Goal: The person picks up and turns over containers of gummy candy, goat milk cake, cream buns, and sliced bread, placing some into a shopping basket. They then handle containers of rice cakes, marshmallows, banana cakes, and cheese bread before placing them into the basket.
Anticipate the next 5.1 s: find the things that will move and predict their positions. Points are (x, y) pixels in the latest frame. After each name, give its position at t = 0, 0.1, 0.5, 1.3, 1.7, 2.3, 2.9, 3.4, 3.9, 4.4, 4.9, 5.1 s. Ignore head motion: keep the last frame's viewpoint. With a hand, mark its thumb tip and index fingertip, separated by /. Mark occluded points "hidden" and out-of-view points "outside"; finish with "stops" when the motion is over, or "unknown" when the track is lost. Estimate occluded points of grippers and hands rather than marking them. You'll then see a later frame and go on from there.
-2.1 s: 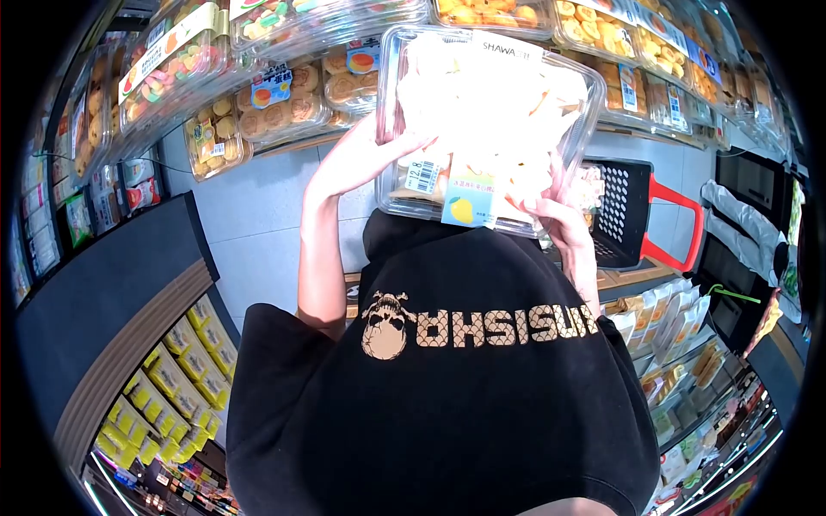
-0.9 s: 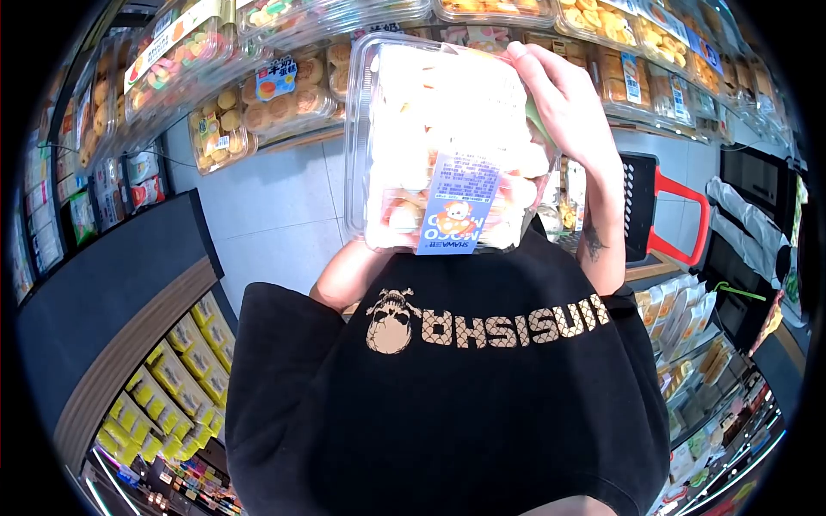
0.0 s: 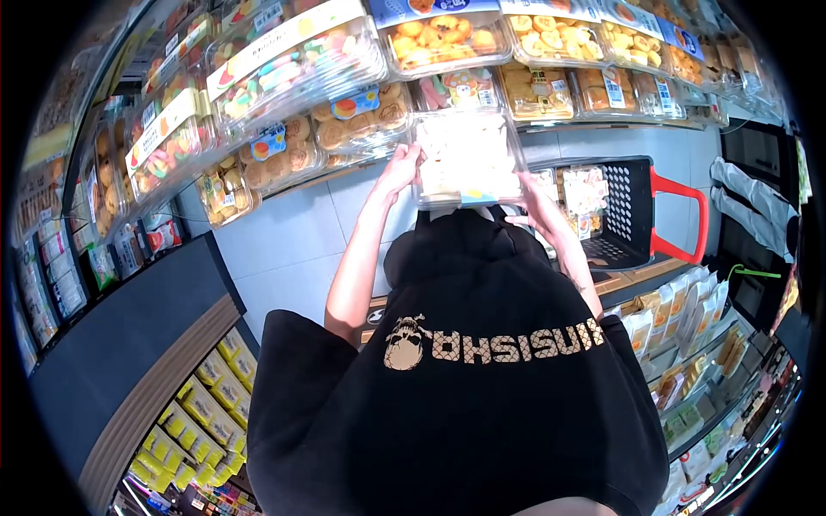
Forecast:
clear container of pastel marshmallows: (467, 157) (475, 133) (470, 113) (460, 109) stops
clear container of colorful gummy candy: (290, 58) (290, 58) (290, 58) (290, 58) (290, 58) (310, 57) (364, 101) (310, 171) (316, 164) (308, 155) (425, 99) (321, 73)
left hand: (421, 145)/(424, 155) (435, 129)/(432, 131) (441, 131)/(442, 132) (355, 133)/(369, 128) (236, 146)/(253, 127) (223, 149)/(232, 142) (248, 141)/(270, 124) (322, 140)/(357, 139) (332, 126)/(367, 120) (353, 118)/(388, 115) (274, 143)/(296, 120) (230, 138)/(237, 119)
right hand: (527, 175)/(513, 175) (521, 156)/(522, 148) (500, 123)/(498, 116) (502, 134)/(511, 139) (389, 47)/(388, 42) (371, 58)/(381, 51) (422, 23)/(413, 26) (197, 136)/(230, 104) (240, 124)/(261, 107) (234, 121)/(265, 105) (447, 2)/(421, 7) (405, 26)/(385, 36)

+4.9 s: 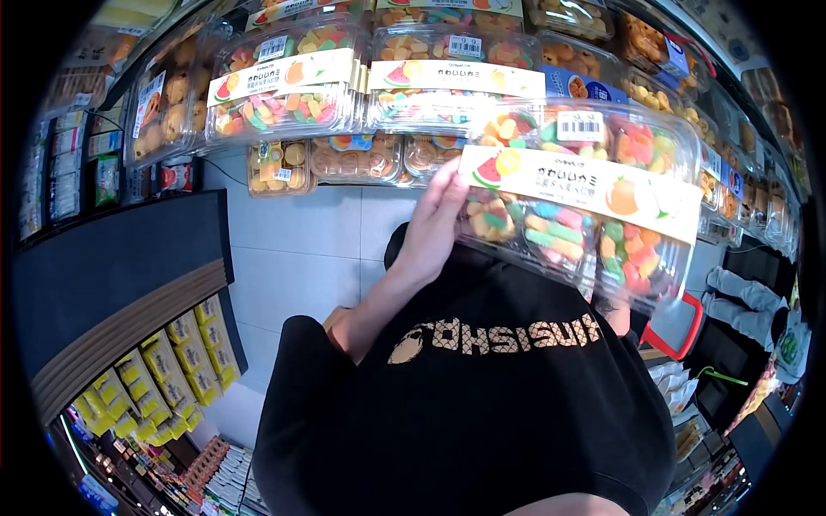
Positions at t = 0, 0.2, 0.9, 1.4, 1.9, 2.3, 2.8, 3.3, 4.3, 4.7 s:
clear container of colorful gummy candy: (578, 196) (494, 118) (460, 80) (466, 85) stops
left hand: (458, 175)/(471, 158) (401, 139)/(400, 117) (414, 139)/(388, 114) (438, 190)/(437, 176) (426, 239)/(424, 244) (494, 241)/(488, 243) (575, 292)/(569, 271) (584, 297)/(571, 279) (476, 287)/(473, 290) (504, 245)/(503, 249)
right hand: (648, 152)/(617, 128) (611, 146)/(578, 132) (549, 130)/(554, 114) (553, 162)/(559, 156) (547, 287)/(544, 289) (543, 309)/(546, 307) (557, 309)/(565, 301) (564, 313)/(569, 305) (561, 301)/(559, 301) (592, 264)/(591, 264)

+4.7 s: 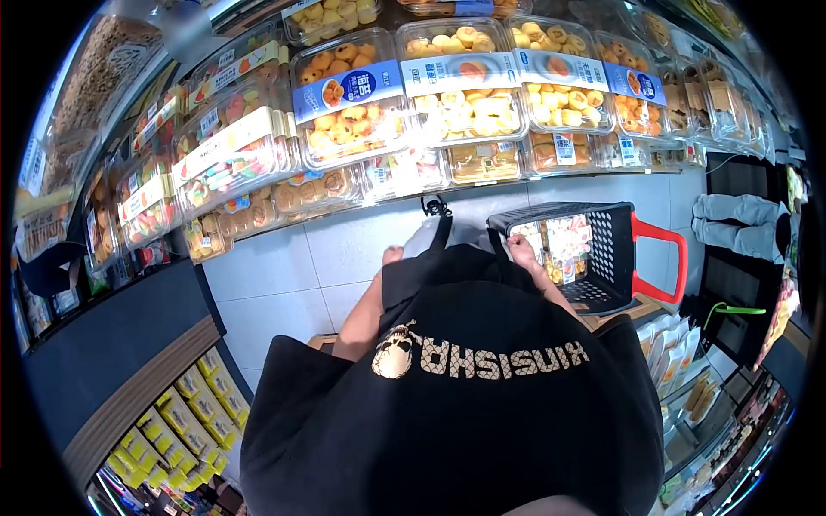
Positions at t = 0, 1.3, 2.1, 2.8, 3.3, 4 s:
clear container of pastel marshmallows: (404, 173) (500, 219) (568, 211) (557, 216) stops
left hand: (403, 249)/(406, 252) (456, 249)/(460, 249) (523, 232)/(513, 201) (490, 217)/(490, 224) (497, 231)/(492, 212) (501, 229)/(497, 216)
right hand: (509, 240)/(511, 240) (539, 213)/(530, 208) (619, 243)/(609, 208) (609, 242)/(597, 210) stops

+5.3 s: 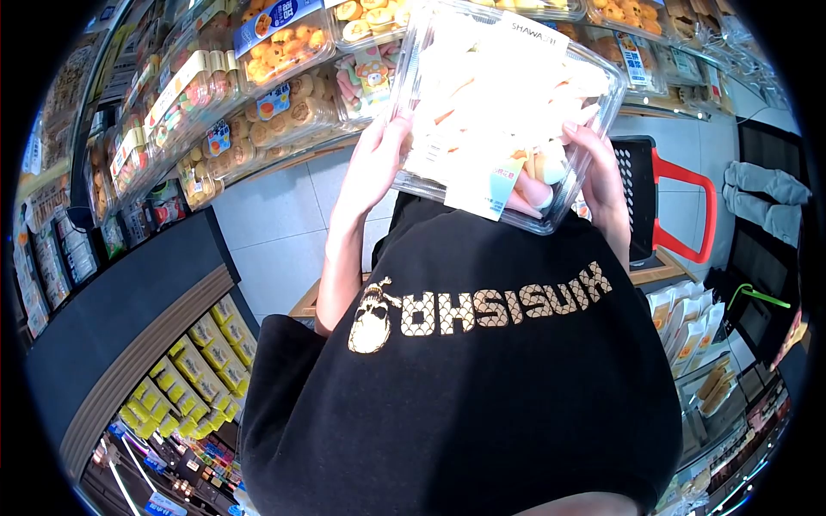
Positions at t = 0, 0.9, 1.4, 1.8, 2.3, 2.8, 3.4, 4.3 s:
clear container of pastel marshmallows: (503, 112) (505, 112) (502, 113) (504, 110) (499, 126) (457, 163) (478, 188) (382, 100)
left hand: (406, 118)/(416, 110) (404, 114)/(413, 106) (405, 114)/(412, 107) (403, 108)/(415, 102) (414, 90)/(434, 96) (502, 150)/(519, 162) (411, 149)/(425, 154) (341, 129)/(344, 125)
right hand: (574, 124)/(564, 104) (578, 123)/(563, 101) (573, 120)/(557, 105) (575, 126)/(565, 109) (643, 93)/(572, 60) (512, 72)/(503, 70) (533, 118)/(517, 116) (423, 103)/(436, 94)

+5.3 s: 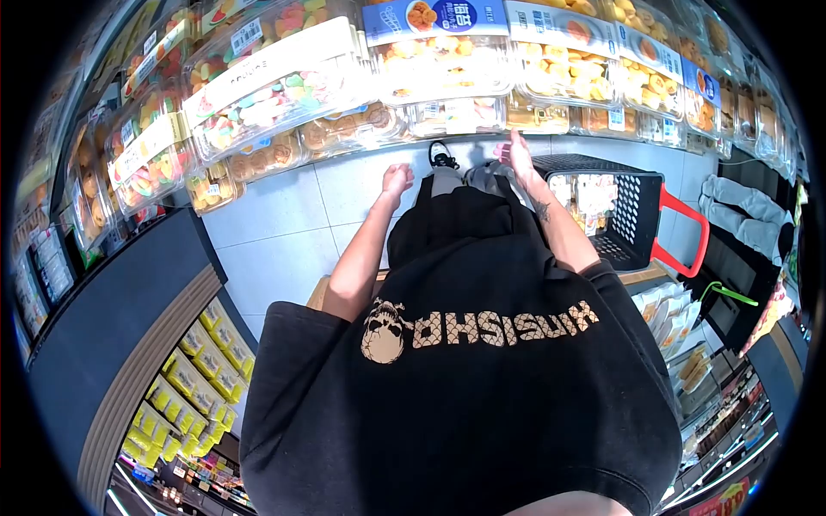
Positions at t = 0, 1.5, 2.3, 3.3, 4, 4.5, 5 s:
clear container of yellow cakes with pale blue label: (561, 41) (566, 50) (597, 93) (588, 93) (599, 213) (572, 91) (564, 72)
left hand: (406, 166)/(409, 166) (559, 100)/(553, 95) (565, 144)/(523, 77) (545, 99)/(527, 77) (569, 155)/(554, 100) (562, 135)/(533, 93) (552, 152)/(521, 97)
right hand: (509, 130)/(504, 138) (633, 123)/(625, 123) (636, 155)/(601, 136) (622, 163)/(597, 134) (639, 159)/(629, 120) (617, 151)/(599, 141) (617, 132)/(600, 124)

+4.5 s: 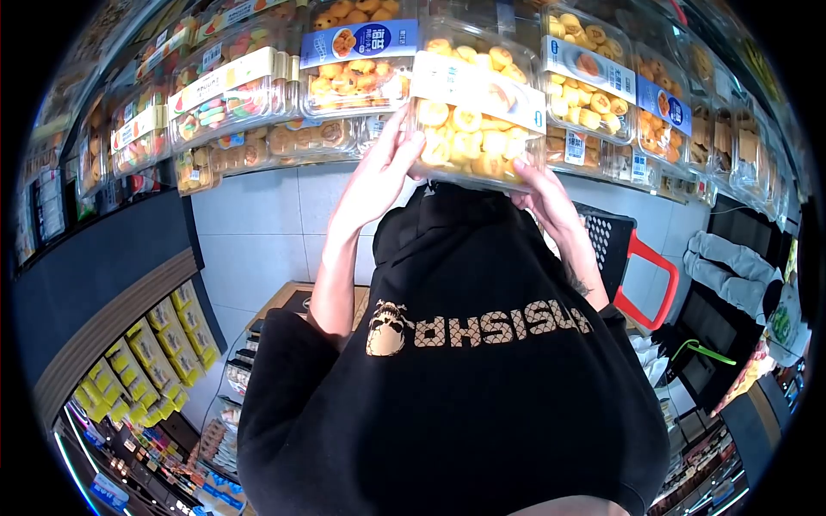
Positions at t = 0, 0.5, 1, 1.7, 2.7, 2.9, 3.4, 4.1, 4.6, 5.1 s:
clear container of colorful gummy candy: (225, 90) (225, 90) (225, 90) (225, 90) (225, 90) (225, 90) (225, 88) (264, 83) (366, 132) (338, 160)
clear container of yellow cakes with pale blue label: (478, 106) (479, 88) (482, 63) (487, 47) (476, 36) stops
left hand: (425, 141)/(414, 104) (438, 164)/(417, 111) (444, 149)/(442, 120) (495, 115)/(502, 113) (461, 127)/(473, 122) (339, 123)/(349, 118) (167, 160)/(171, 148) (181, 161)/(185, 146) (267, 128)/(296, 115) (364, 136)/(405, 144)
right hand: (515, 163)/(505, 156) (525, 146)/(513, 141) (528, 134)/(524, 119) (595, 133)/(573, 130) (469, 166)/(468, 166) (396, 152)/(391, 145) (257, 99)/(273, 57) (306, 97)/(321, 49) (489, 105)/(461, 72) (340, 80)/(343, 31)

